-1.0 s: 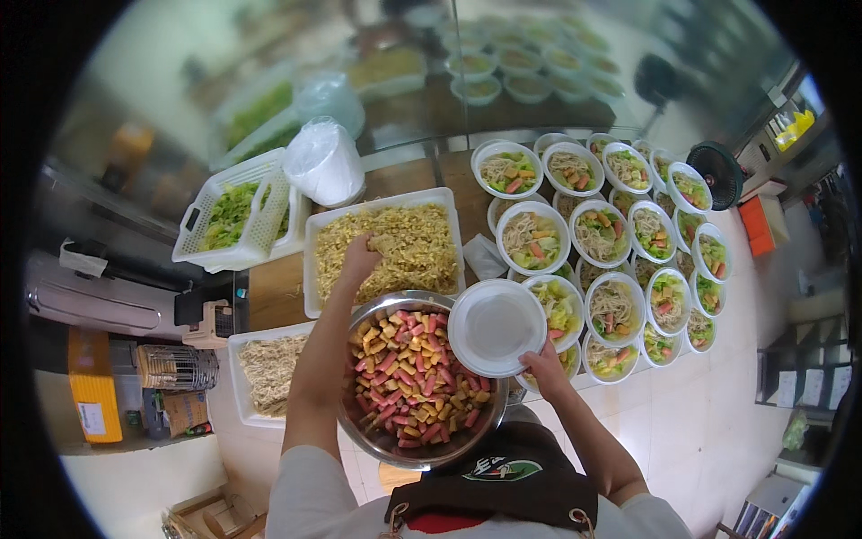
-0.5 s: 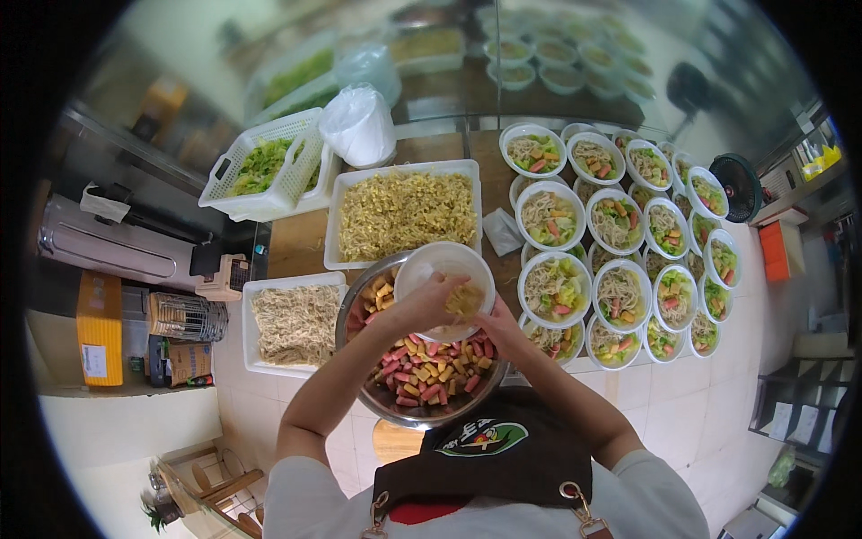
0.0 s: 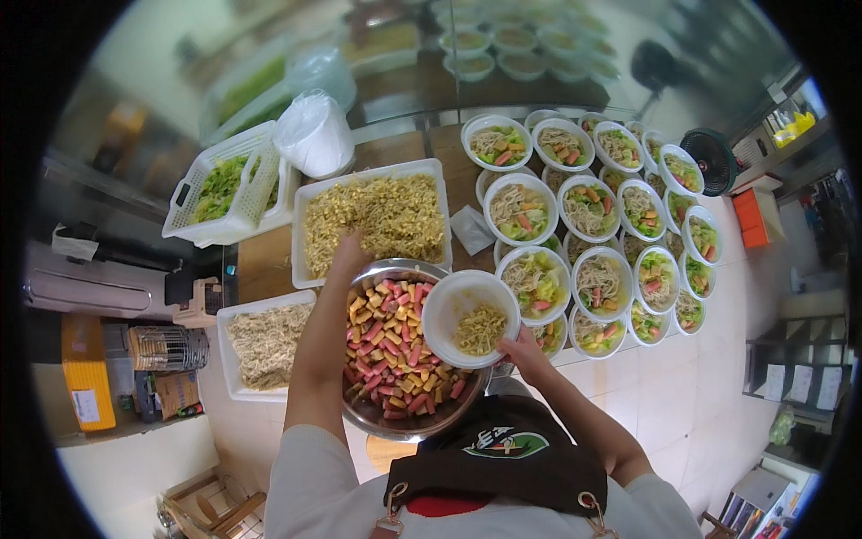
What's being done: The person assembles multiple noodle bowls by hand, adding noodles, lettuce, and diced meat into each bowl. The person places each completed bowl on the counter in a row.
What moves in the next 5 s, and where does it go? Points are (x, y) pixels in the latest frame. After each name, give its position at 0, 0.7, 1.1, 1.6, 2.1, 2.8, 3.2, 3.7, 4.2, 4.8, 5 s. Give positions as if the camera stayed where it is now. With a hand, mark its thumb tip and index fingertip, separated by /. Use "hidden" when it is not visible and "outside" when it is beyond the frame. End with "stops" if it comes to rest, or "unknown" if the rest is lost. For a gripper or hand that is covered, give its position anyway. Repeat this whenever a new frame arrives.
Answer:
white plastic bowl: (470, 319) (435, 302) (417, 310) (416, 320) (398, 328) (356, 352) (349, 353) (374, 332) (364, 337) (331, 323) (332, 315)
handful of yellow bean sprouts: (480, 330) (447, 313) (422, 318) (419, 326) (402, 333) (363, 353) hidden hidden hidden hidden hidden
handful of pale noodles: hidden hidden hidden hidden (230, 342) (211, 351) (349, 347) (376, 329) (368, 335) (332, 321) (334, 307)
left hand: (360, 244)/(358, 236) (337, 226)/(340, 216) (383, 314)/(387, 297) (309, 341)/(299, 331) (236, 345)/(229, 336) (220, 352)/(219, 340) (314, 348)/(310, 323) (246, 345)/(243, 329) (226, 339)/(225, 330) (281, 322)/(279, 309) (261, 306)/(264, 301)
right hand: (497, 344)/(495, 316) (465, 323)/(461, 298) (446, 329)/(441, 317) (445, 339)/(443, 321) (428, 341)/(422, 323) (391, 363)/(379, 337) (381, 364)/(369, 336) (406, 347)/(394, 327) (397, 348)/(387, 328) (359, 334)/(355, 312) (360, 322)/(360, 302)

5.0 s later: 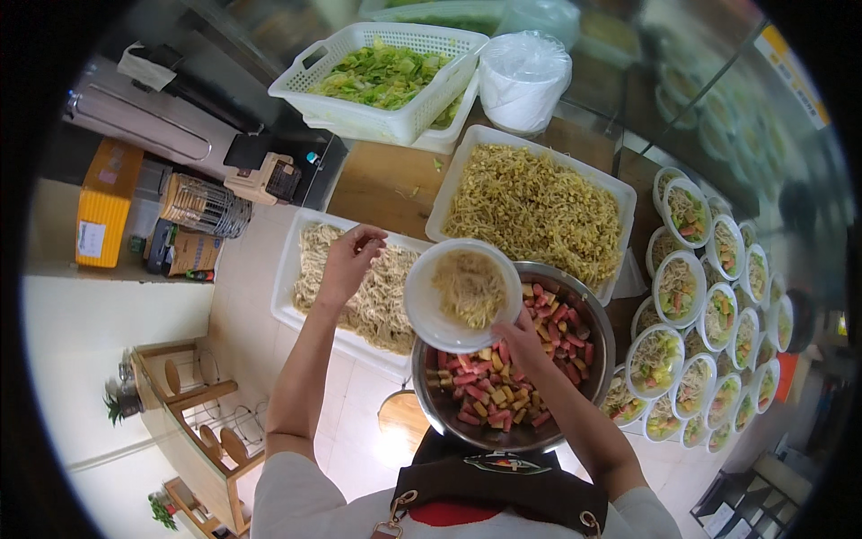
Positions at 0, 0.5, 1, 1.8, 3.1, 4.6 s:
white plastic bowl: (462, 295) (506, 281) (552, 318) (468, 212) (525, 241) (660, 375)
handful of pale noodles: (469, 287) (503, 280) (546, 314) (468, 217) hidden hidden
handful of chopped lettuce: hidden hidden (432, 104) (405, 38) (535, 251) (662, 380)
left hand: (379, 245)/(384, 240) (385, 242)/(392, 224) (432, 122)/(435, 99) (411, 55)/(422, 44) (432, 100)/(441, 90) (515, 354)/(515, 340)
right hand: (498, 321)/(499, 295) (525, 321)/(531, 301) (554, 356)/(567, 331) (490, 250)/(500, 235) (544, 280)/(549, 263) (670, 405)/(666, 388)

